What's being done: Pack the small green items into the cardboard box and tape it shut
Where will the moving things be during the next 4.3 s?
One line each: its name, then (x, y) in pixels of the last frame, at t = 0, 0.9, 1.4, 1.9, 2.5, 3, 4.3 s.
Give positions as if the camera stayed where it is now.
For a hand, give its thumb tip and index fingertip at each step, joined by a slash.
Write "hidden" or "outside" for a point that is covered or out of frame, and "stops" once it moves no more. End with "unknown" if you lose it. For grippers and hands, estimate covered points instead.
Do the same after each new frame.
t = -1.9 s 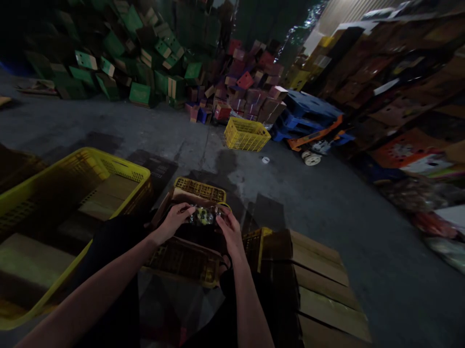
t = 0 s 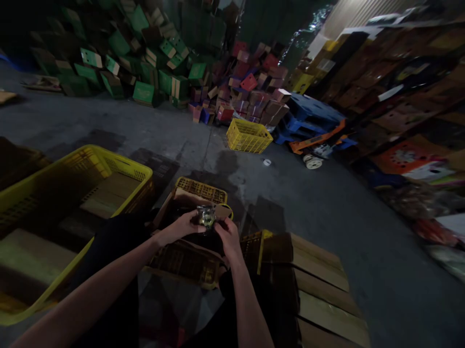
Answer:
left hand: (208, 228)/(211, 214) (209, 229)/(213, 216) (208, 230)/(208, 218) (206, 224)/(207, 211) (205, 222)/(208, 213) (205, 223)/(203, 203) (204, 220)/(204, 208)

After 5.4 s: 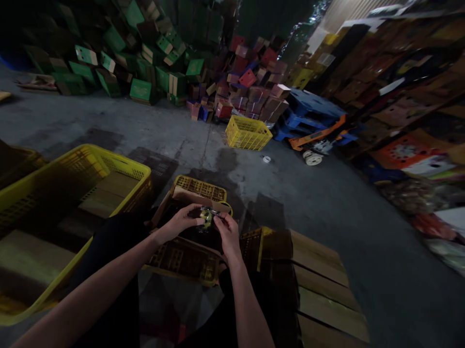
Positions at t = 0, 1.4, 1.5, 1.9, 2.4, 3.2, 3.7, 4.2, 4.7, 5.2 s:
left hand: (205, 220)/(207, 209) (200, 211)/(201, 208) (200, 212)/(200, 209) (197, 208)/(193, 209) (202, 218)/(204, 206) (199, 216)/(197, 208) (204, 221)/(205, 212) (203, 215)/(206, 207) (200, 212)/(203, 209) (201, 218)/(204, 205)
right hand: (215, 216)/(215, 217) (219, 215)/(219, 215) (219, 216)/(219, 216) (218, 216)/(219, 215) (222, 214)/(223, 215) (212, 221)/(214, 219) (215, 221)/(215, 218) (221, 213)/(223, 208) (216, 216)/(216, 218) (217, 218)/(217, 222)

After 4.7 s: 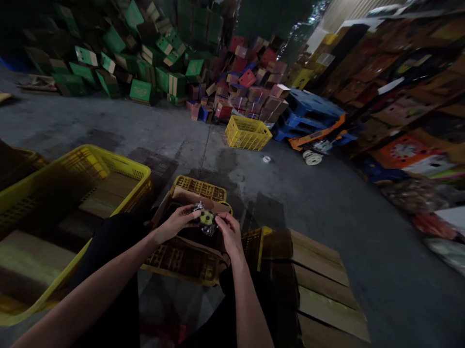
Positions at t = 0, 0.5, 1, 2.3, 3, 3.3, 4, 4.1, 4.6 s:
left hand: (200, 211)/(203, 208) (201, 218)/(204, 205) (202, 219)/(198, 195) (205, 222)/(209, 216) (195, 202)/(200, 208) (200, 209)/(203, 209) (193, 209)/(194, 204) (191, 214)/(193, 207) (182, 230)/(190, 222)
right hand: (216, 216)/(216, 218) (216, 218)/(216, 222) (212, 215)/(211, 211) (218, 213)/(218, 212) (220, 214)/(220, 213) (219, 215)/(219, 214) (223, 221)/(217, 220) (221, 221)/(215, 220) (209, 226)/(200, 222)

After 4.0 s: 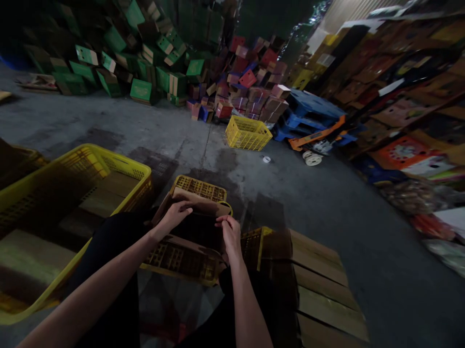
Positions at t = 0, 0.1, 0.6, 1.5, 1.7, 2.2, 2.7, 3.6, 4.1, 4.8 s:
left hand: (194, 208)/(194, 204) (191, 214)/(193, 207) (182, 230)/(191, 222) (186, 215)/(197, 212) (190, 215)/(200, 212) (187, 218)/(192, 217) (176, 221)/(181, 219) (181, 212)/(188, 210) (174, 226)/(181, 212) (177, 228)/(178, 228)
right hand: (223, 221)/(217, 220) (222, 221)/(216, 220) (209, 226)/(200, 222) (206, 226)/(196, 219) (215, 225)/(206, 220) (208, 225)/(203, 224) (207, 234)/(203, 232) (207, 231)/(203, 230) stops

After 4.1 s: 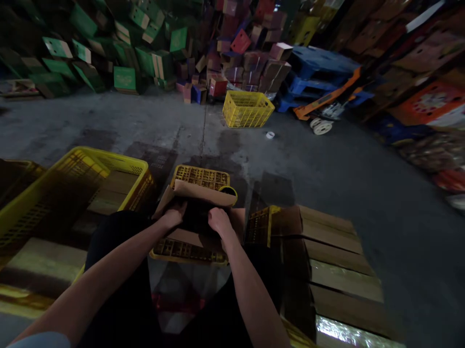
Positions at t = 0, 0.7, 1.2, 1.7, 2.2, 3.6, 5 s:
left hand: (179, 217)/(185, 202) (183, 219)/(185, 218) (196, 224)/(201, 219) (195, 223)/(198, 221) (194, 219)/(197, 220) (201, 232)/(201, 230) (195, 217)/(195, 220)
right hand: (211, 215)/(209, 217) (211, 216)/(207, 216) (212, 222)/(205, 211) (213, 225)/(208, 214) (211, 227)/(209, 210) (210, 219)/(217, 218) unknown

